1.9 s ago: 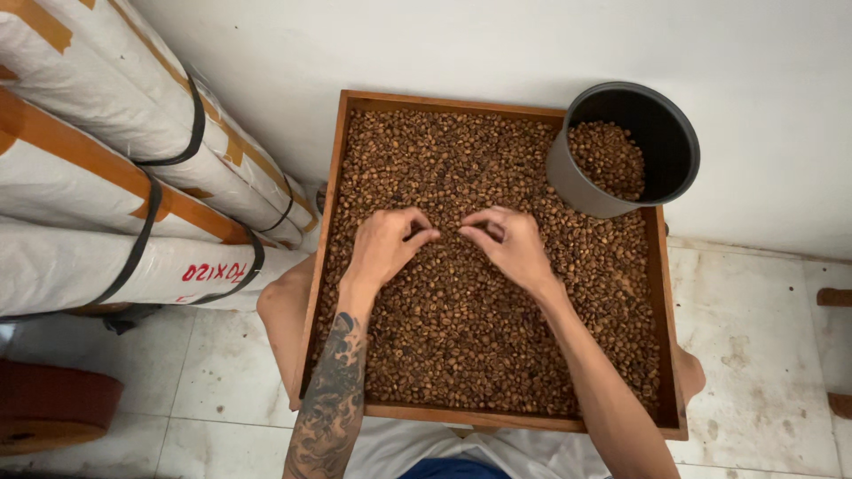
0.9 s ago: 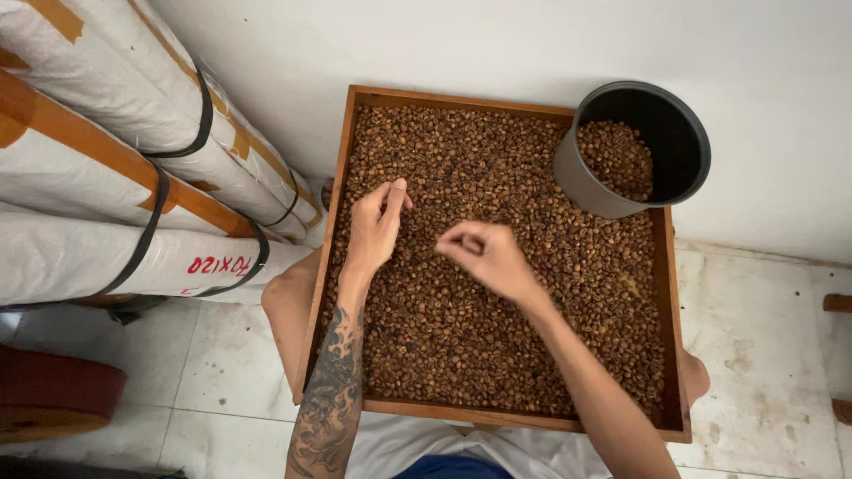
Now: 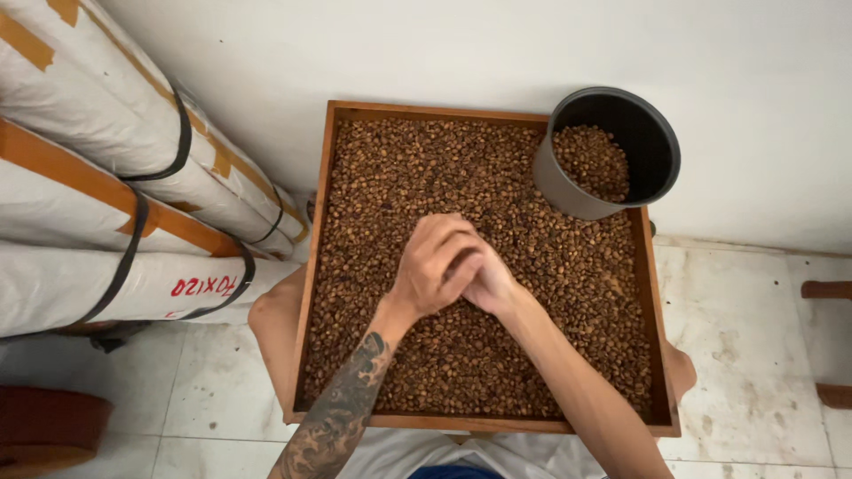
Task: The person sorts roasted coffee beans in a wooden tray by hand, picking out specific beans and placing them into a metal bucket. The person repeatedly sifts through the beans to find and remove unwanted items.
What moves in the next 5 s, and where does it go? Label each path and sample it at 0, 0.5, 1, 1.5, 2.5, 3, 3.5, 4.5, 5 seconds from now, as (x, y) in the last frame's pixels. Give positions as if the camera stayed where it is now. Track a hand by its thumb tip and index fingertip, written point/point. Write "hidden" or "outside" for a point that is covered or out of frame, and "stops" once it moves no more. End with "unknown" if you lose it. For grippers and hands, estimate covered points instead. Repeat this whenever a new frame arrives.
left hand: (482, 257)/(480, 251) (437, 222)/(449, 223) (437, 224)/(447, 216) (411, 209)/(433, 210) (384, 199)/(408, 197) (372, 198)/(399, 193) (360, 194)/(385, 186) (443, 250)/(439, 239) (443, 233)/(449, 217)
right hand: (457, 220)/(435, 239) (660, 97)/(628, 133) (678, 175)/(637, 192) (474, 404)/(473, 314) (459, 265)/(456, 207) (414, 400)/(392, 311) (395, 238)/(410, 185) (522, 285)/(543, 278) (569, 214)/(493, 184)

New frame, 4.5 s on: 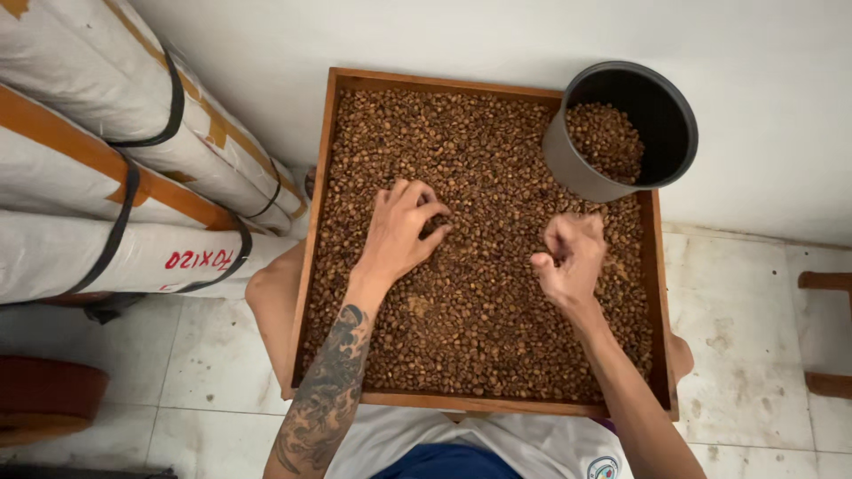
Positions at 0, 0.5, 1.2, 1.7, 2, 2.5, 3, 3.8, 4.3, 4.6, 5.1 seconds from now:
left hand: (447, 228)/(443, 216) (448, 210)/(455, 193) (449, 202)/(462, 169) (453, 227)/(456, 217) (460, 228)/(456, 216) (467, 224)/(462, 224) (474, 237)/(474, 227) (459, 222)/(458, 214) (419, 194)/(435, 207) (448, 203)/(450, 201) (464, 207)/(461, 207)
right hand: (530, 266)/(550, 259) (585, 191)/(503, 158) (526, 209)/(470, 173) (474, 266)/(476, 259) (537, 224)/(520, 224) (491, 242)/(489, 231) (537, 201)/(519, 212) (489, 223)/(490, 215) (528, 199)/(517, 198) (477, 221)/(474, 210) (533, 202)/(521, 204)

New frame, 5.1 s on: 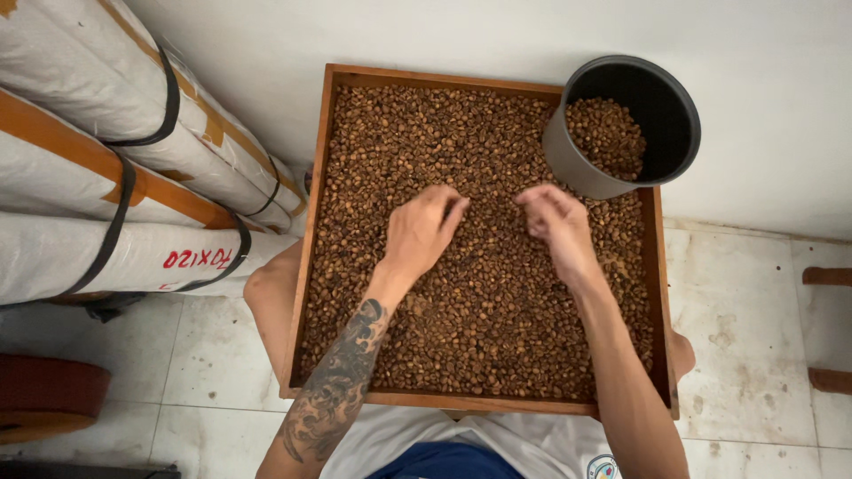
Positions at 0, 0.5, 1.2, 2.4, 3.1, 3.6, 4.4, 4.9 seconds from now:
left hand: (463, 207)/(460, 206) (414, 179)/(428, 203) (412, 191)/(411, 206) (384, 184)/(403, 198) (417, 197)/(418, 195) (442, 185)/(438, 176) (422, 172)/(427, 201) (441, 188)/(442, 210)
right hand: (533, 201)/(521, 204) (483, 209)/(482, 202) (443, 279)/(442, 265) (433, 231)/(427, 228) (487, 195)/(476, 207) (494, 187)/(486, 190) (529, 186)/(520, 192) (491, 244)/(489, 241)

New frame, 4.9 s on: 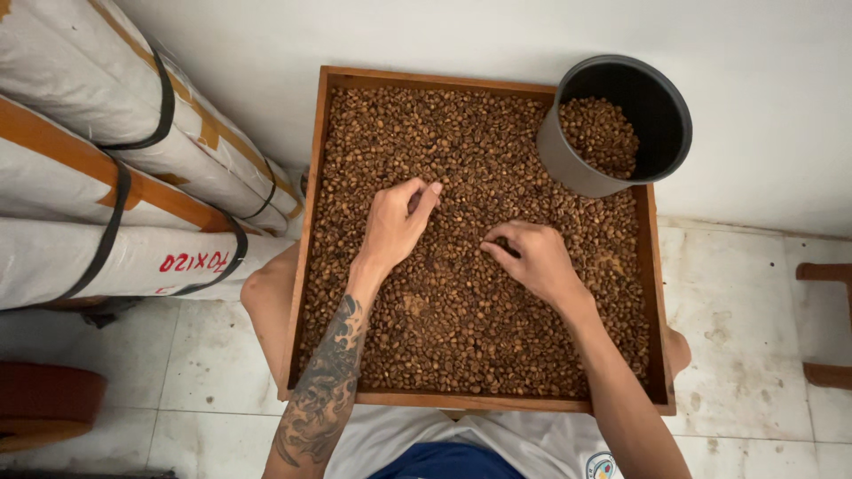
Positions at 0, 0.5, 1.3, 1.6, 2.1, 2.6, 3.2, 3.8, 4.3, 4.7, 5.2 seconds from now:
roasted coffee beans: (474, 246) (474, 246) (476, 245) (476, 245) (476, 245) (485, 253) (495, 260) (487, 254) (479, 250) (491, 250) (491, 255)
left hand: (436, 187)/(437, 210) (475, 233)/(478, 223) (446, 190)/(455, 219) (528, 265)/(525, 248) (476, 212)/(491, 201) (491, 210)/(484, 186) (558, 170)/(558, 137) (549, 148)/(553, 124) (532, 151)/(536, 140) (513, 200)/(528, 192) (445, 186)/(461, 173)
right hand: (487, 243)/(485, 240) (502, 232)/(500, 225) (521, 209)/(494, 222) (491, 212)/(462, 214) (617, 150)/(608, 190) (727, 69)/(650, 78) (765, 189)/(721, 189) (620, 199)/(651, 178) (607, 215)/(621, 195) (595, 234)/(604, 208) (439, 267)/(453, 216)

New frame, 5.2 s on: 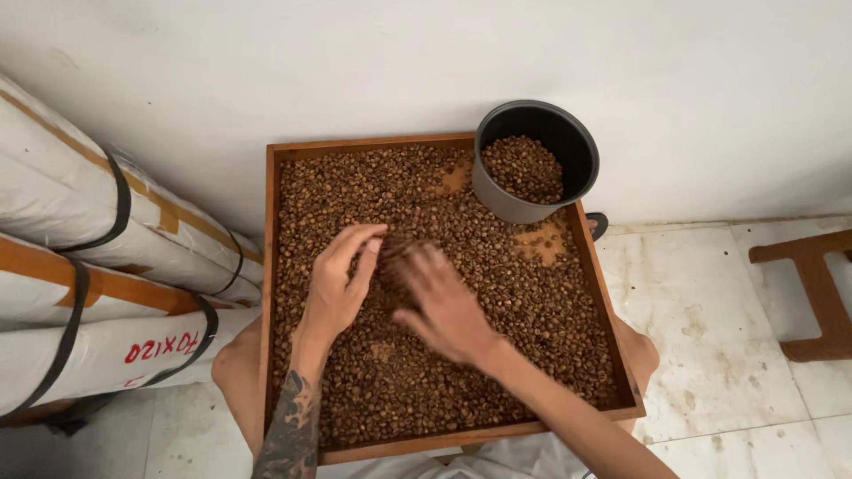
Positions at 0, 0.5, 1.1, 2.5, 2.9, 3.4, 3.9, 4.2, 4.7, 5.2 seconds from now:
left hand: (372, 239)/(388, 225) (377, 252)/(382, 237) (395, 265)/(398, 253) (376, 244)/(385, 242) (396, 242)/(393, 243) (390, 246)/(384, 249) (375, 238)/(381, 244) (388, 247)/(388, 234) (369, 235)/(371, 236) (379, 252)/(377, 249)
right hand: (387, 312)/(394, 263) (461, 293)/(462, 253) (461, 289)/(465, 282) (431, 264)/(428, 260) (451, 236)/(442, 241) (424, 229)/(425, 223) (409, 236)/(408, 231) (410, 233)/(409, 232) (400, 260)/(396, 253) (429, 231)/(421, 236)

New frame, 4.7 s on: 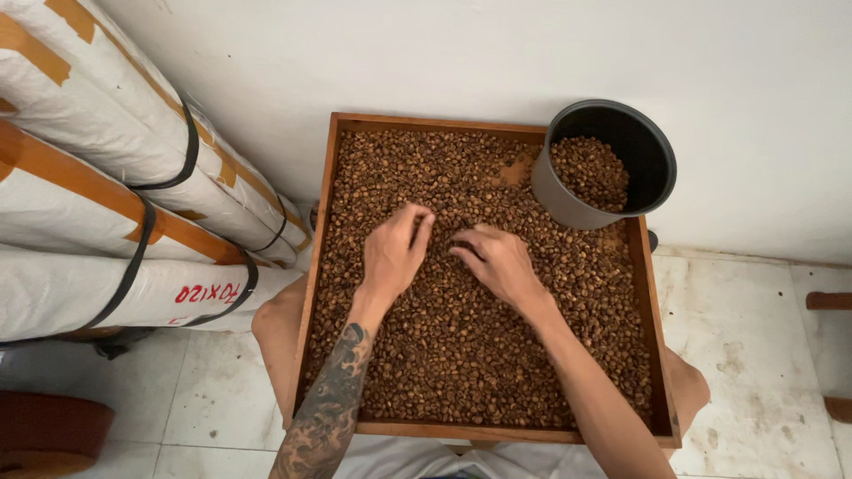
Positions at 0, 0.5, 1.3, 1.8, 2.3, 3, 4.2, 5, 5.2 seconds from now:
left hand: (429, 217)/(430, 219) (437, 236)/(433, 233) (422, 235)/(417, 233) (377, 212)/(397, 228) (406, 217)/(405, 238) (405, 211)/(408, 229) (388, 214)/(408, 229) (382, 213)/(401, 228) (394, 214)/(407, 228)
right hand: (455, 247)/(452, 239) (490, 223)/(479, 226) (455, 234)/(450, 236) (458, 231)/(450, 238) (425, 259)/(423, 250) (460, 216)/(465, 211) (438, 254)/(437, 249) (446, 216)/(441, 213) (440, 215)/(435, 212)

